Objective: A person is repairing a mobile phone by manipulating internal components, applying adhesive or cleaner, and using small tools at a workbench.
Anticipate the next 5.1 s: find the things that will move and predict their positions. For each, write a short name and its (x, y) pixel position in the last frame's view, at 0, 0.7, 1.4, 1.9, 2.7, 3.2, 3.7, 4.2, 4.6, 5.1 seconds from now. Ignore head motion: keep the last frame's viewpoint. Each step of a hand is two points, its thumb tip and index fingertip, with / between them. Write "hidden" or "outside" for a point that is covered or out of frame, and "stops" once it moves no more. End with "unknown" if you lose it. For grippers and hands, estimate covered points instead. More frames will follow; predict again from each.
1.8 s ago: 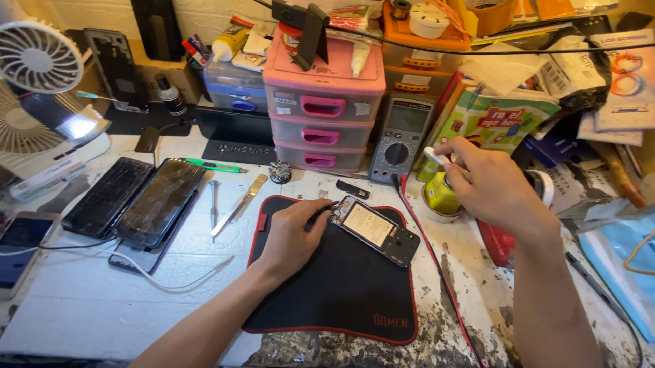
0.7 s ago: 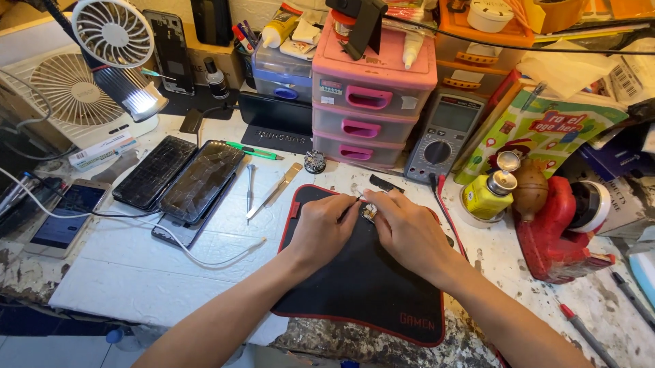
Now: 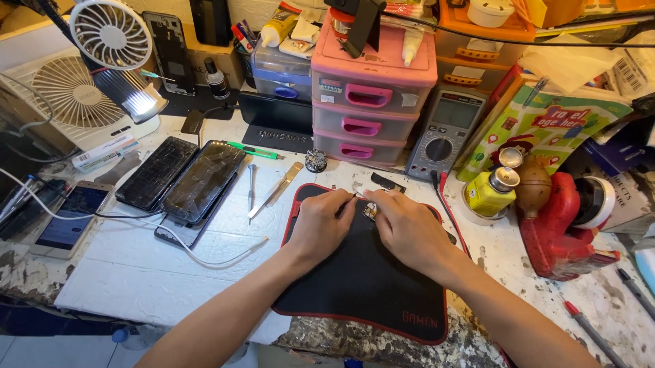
white toothbrush with blue bristles: (361, 197) (365, 190) (366, 185) (365, 195) (366, 192) (364, 193) (376, 179) (364, 190) (362, 194) (373, 180)
right hand: (380, 209)/(365, 196) (383, 206)/(369, 196) (385, 201)/(371, 187) (377, 207)/(363, 198) (381, 204)/(369, 194) (380, 203)/(365, 195) (390, 191)/(380, 182) (380, 206)/(367, 193) (379, 208)/(366, 196) (392, 196)/(375, 186)

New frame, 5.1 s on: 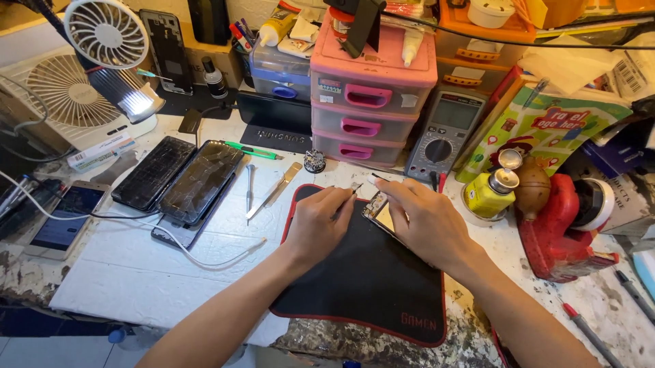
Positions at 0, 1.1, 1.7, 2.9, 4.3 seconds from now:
white toothbrush with blue bristles: (372, 180) (372, 184) (363, 191) stops
right hand: (391, 197)/(374, 187) (389, 198)/(372, 190) (384, 206)/(369, 196) (382, 204)/(369, 194) (379, 202)/(368, 193)

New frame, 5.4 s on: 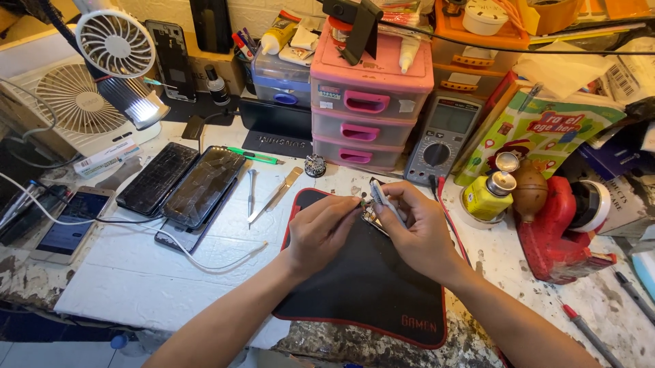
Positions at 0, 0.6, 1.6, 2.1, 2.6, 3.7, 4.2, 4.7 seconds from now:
white toothbrush with blue bristles: (386, 202) (390, 197) (398, 190) (481, 177) (480, 181) hidden hidden hidden
small green circuit board: (364, 202) (365, 204) (364, 209) (370, 211) (367, 212) (374, 204) (372, 214) (375, 217)
left hand: (365, 207)/(363, 203) (362, 210)/(363, 206) (367, 211)/(365, 205) (365, 218)/(363, 213) (367, 217)/(364, 212) (369, 212)/(371, 203) (369, 215)/(373, 210) (369, 217)/(377, 212)
right hand: (376, 206)/(371, 194) (384, 203)/(378, 207) (386, 196)/(378, 194) (476, 166)/(477, 168) (480, 172)/(465, 143) (381, 208)/(378, 217) (377, 208)/(372, 216) (378, 214)/(375, 224)

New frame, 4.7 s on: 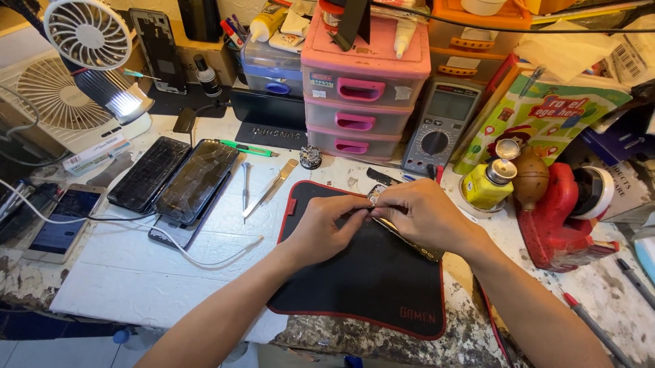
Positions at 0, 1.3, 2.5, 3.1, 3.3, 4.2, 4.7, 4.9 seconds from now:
small green circuit board: (370, 210) (356, 190) (359, 204) (354, 212) (355, 218) (359, 225) stops
left hand: (365, 210)/(373, 204) (350, 197)/(357, 189) (351, 206)/(355, 204) (352, 210)/(356, 204) (353, 216)/(356, 210) (361, 216)/(364, 213) (361, 217)/(364, 211) (360, 220)/(365, 200)
right hand: (374, 206)/(371, 216) (382, 239)/(392, 189) (381, 251)/(383, 199) (380, 254)/(381, 201) stops

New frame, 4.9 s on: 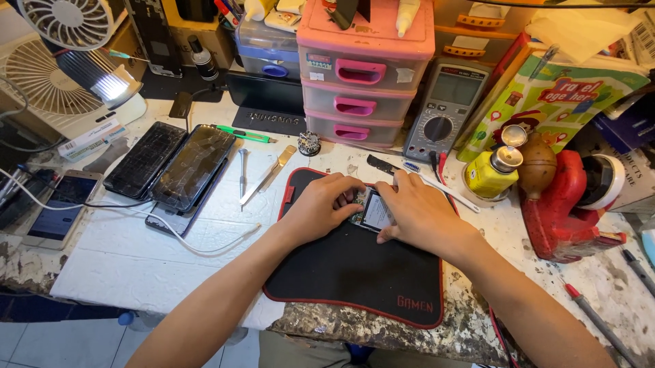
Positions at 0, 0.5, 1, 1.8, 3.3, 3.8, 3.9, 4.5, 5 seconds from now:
left hand: (358, 208)/(363, 188) (357, 208)/(363, 188) (354, 214)/(367, 200) (351, 202)/(355, 200) (353, 222)/(355, 220) (350, 222)/(350, 210) (351, 217)/(350, 204) (352, 212)/(356, 196) (353, 213)/(356, 199)
right hand: (378, 241)/(378, 191) (380, 240)/(381, 190) (379, 241)/(380, 191) (377, 241)/(381, 193) (379, 241)/(380, 192) (379, 242)/(381, 192) (378, 242)/(381, 192) (377, 241)/(381, 192) (366, 206)/(374, 195)

